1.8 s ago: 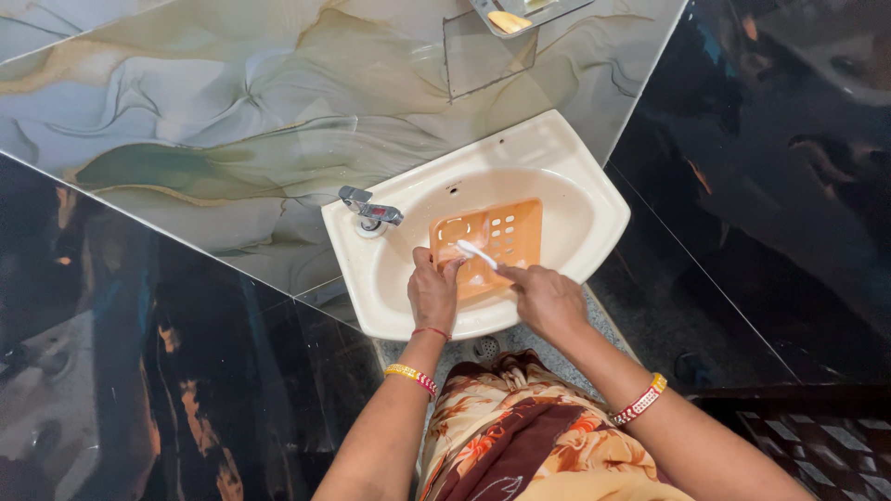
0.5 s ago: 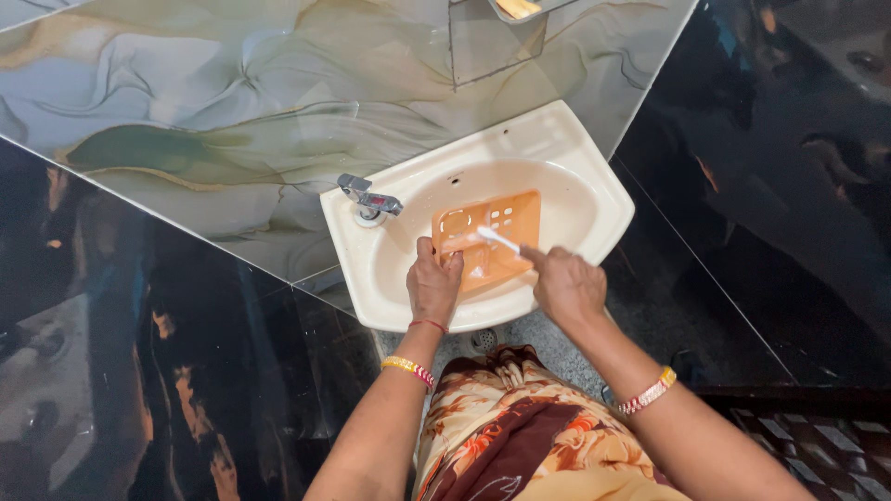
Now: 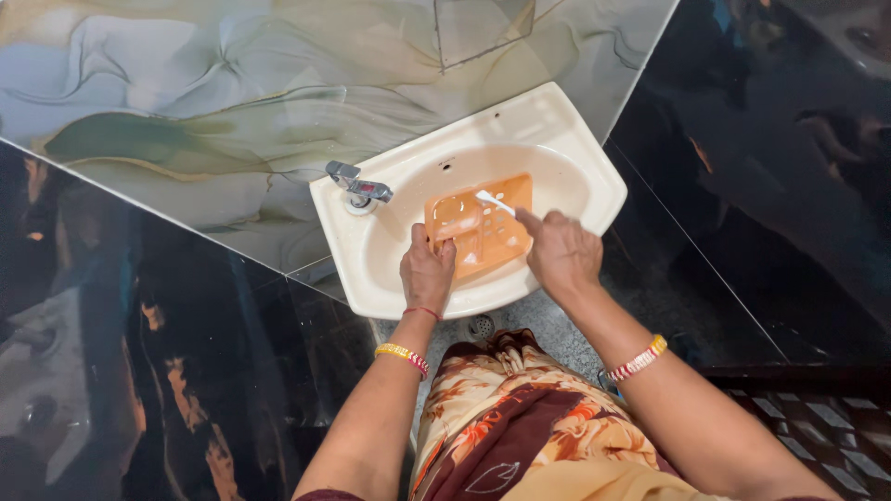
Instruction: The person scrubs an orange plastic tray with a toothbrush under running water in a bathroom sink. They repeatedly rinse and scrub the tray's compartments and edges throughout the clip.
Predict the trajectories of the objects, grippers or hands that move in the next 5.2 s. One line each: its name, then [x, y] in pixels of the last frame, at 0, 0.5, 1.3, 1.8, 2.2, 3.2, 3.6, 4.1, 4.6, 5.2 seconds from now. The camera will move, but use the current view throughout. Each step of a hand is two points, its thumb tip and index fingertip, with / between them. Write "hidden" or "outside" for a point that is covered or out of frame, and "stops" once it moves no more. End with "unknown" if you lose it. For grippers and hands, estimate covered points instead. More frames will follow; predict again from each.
purple and white toothbrush: [514, 212] [511, 224] [467, 261] [470, 261] [467, 262] [486, 252] [489, 251] [517, 237] [462, 267] [495, 231]
right hand: [543, 239]/[519, 217] [541, 247]/[515, 227] [489, 283]/[476, 264] [493, 285]/[480, 264] [489, 288]/[476, 266] [486, 249]/[480, 244] [508, 239]/[498, 239] [517, 232]/[515, 230] [475, 279]/[469, 262] [506, 252]/[497, 229]

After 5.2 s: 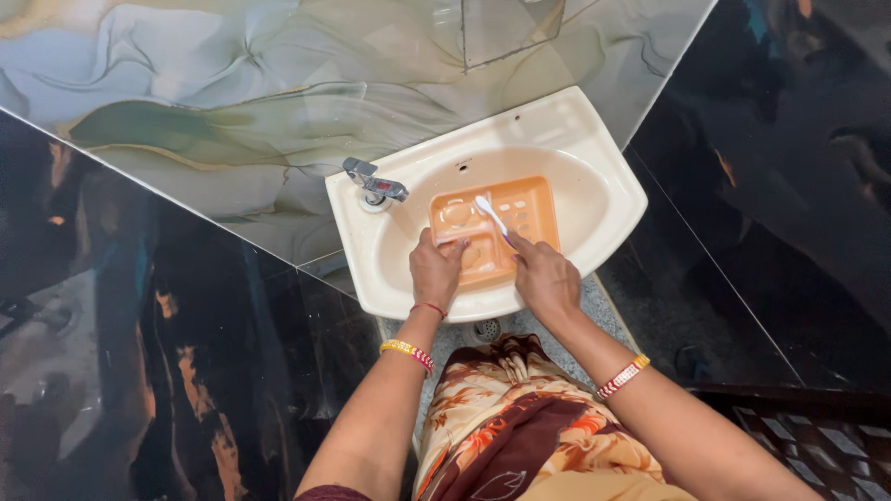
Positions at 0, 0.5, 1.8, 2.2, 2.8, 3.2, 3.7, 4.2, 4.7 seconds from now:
orange plastic tray: [494, 232] [492, 231] [502, 230] [492, 198] [476, 219] [476, 231] stops
purple and white toothbrush: [505, 235] [510, 245] [526, 240] [514, 208] [513, 207] [514, 243] [507, 246] [537, 235] [522, 246]
left hand: [467, 240]/[444, 238] [436, 230]/[442, 241] [461, 249]/[469, 230] [474, 205]/[463, 188] [462, 246]/[440, 217] [429, 247]/[424, 230] [434, 251]/[428, 235] stops
right hand: [514, 257]/[508, 233] [527, 272]/[512, 250] [535, 270]/[543, 247] [496, 243]/[503, 252] [523, 203]/[508, 219] [527, 255]/[521, 239] [527, 260]/[513, 249] [544, 253]/[533, 236] [537, 257]/[529, 244]

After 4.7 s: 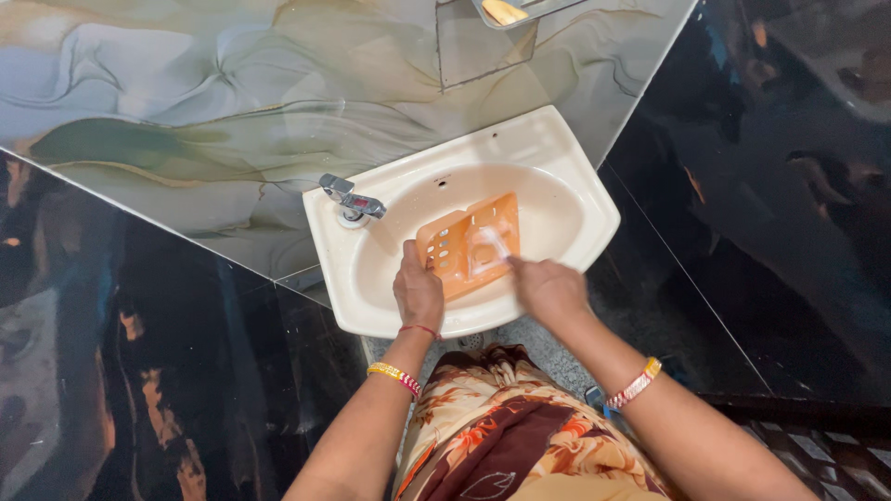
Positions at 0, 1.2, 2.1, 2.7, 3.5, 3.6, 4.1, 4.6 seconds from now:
purple and white toothbrush: [508, 259] [495, 260] [487, 244] [521, 223] [542, 213] [516, 233] [551, 211] [555, 229]
right hand: [523, 269]/[515, 256] [509, 260]/[502, 253] [496, 272]/[491, 248] [527, 218]/[519, 220] [543, 210]/[530, 215] [524, 234]/[511, 233] [580, 227]/[551, 211] [579, 242]/[555, 226]

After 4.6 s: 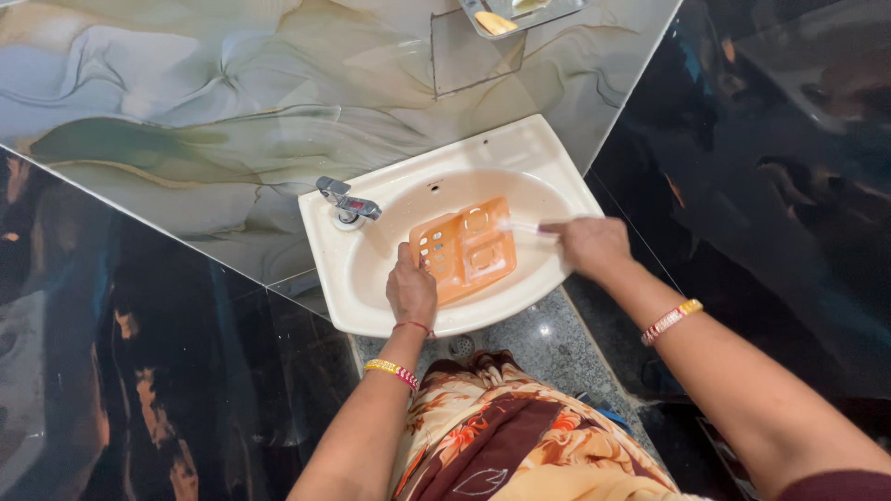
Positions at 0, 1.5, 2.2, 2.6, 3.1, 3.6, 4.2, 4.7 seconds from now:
orange plastic tray: [464, 250] [471, 215] [474, 232] [465, 233] [542, 230] [745, 308] outside outside
purple and white toothbrush: [540, 230] [522, 252] [522, 270] [526, 274] [605, 293] [767, 400] outside outside
left hand: [421, 264]/[414, 255] [416, 249]/[429, 215] [426, 239]/[444, 214] [414, 246]/[424, 225] [484, 246]/[491, 223] [643, 306]/[645, 289] [861, 480]/[856, 459] outside
right hand: [563, 242]/[540, 227] [526, 274]/[532, 259] [522, 288]/[533, 269] [523, 291]/[536, 272] [600, 325]/[625, 297] [730, 444]/[766, 410] outside outside

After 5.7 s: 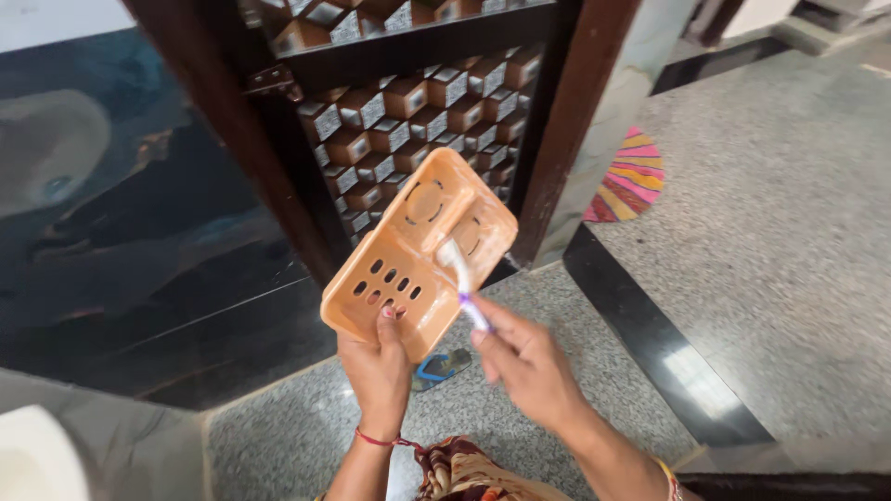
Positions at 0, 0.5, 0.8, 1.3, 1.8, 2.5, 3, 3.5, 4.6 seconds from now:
orange plastic tray: [420, 255] [256, 368] [161, 444] outside outside outside outside outside outside
purple and white toothbrush: [468, 299] [331, 350] [240, 411] outside outside outside outside outside outside
left hand: [385, 308]/[378, 299] [231, 448]/[221, 442] outside outside outside outside outside outside outside
right hand: [479, 332]/[471, 290] [340, 382]/[327, 366] [249, 444]/[237, 427] outside outside outside outside outside outside

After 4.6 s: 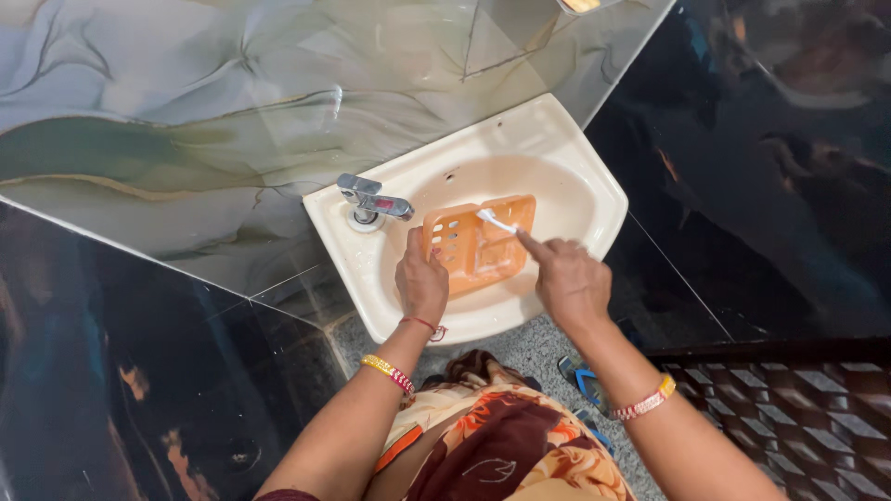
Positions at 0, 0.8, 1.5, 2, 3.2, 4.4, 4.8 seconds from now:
orange plastic tray: [477, 245] [483, 237] [530, 187] [532, 190] [526, 188] [486, 207] [487, 204]
purple and white toothbrush: [517, 232] [524, 224] [550, 226] [574, 200] [574, 204] [474, 276] [463, 271]
left hand: [436, 249]/[426, 231] [443, 241]/[435, 221] [503, 153]/[508, 146] [508, 155]/[513, 154] [509, 155]/[513, 153] [407, 214]/[446, 199] [406, 216]/[449, 207]
right hand: [549, 267]/[523, 241] [552, 253]/[527, 231] [565, 250]/[556, 225] [580, 229]/[575, 202] [581, 232]/[571, 204] [499, 301]/[478, 274] [475, 301]/[466, 277]

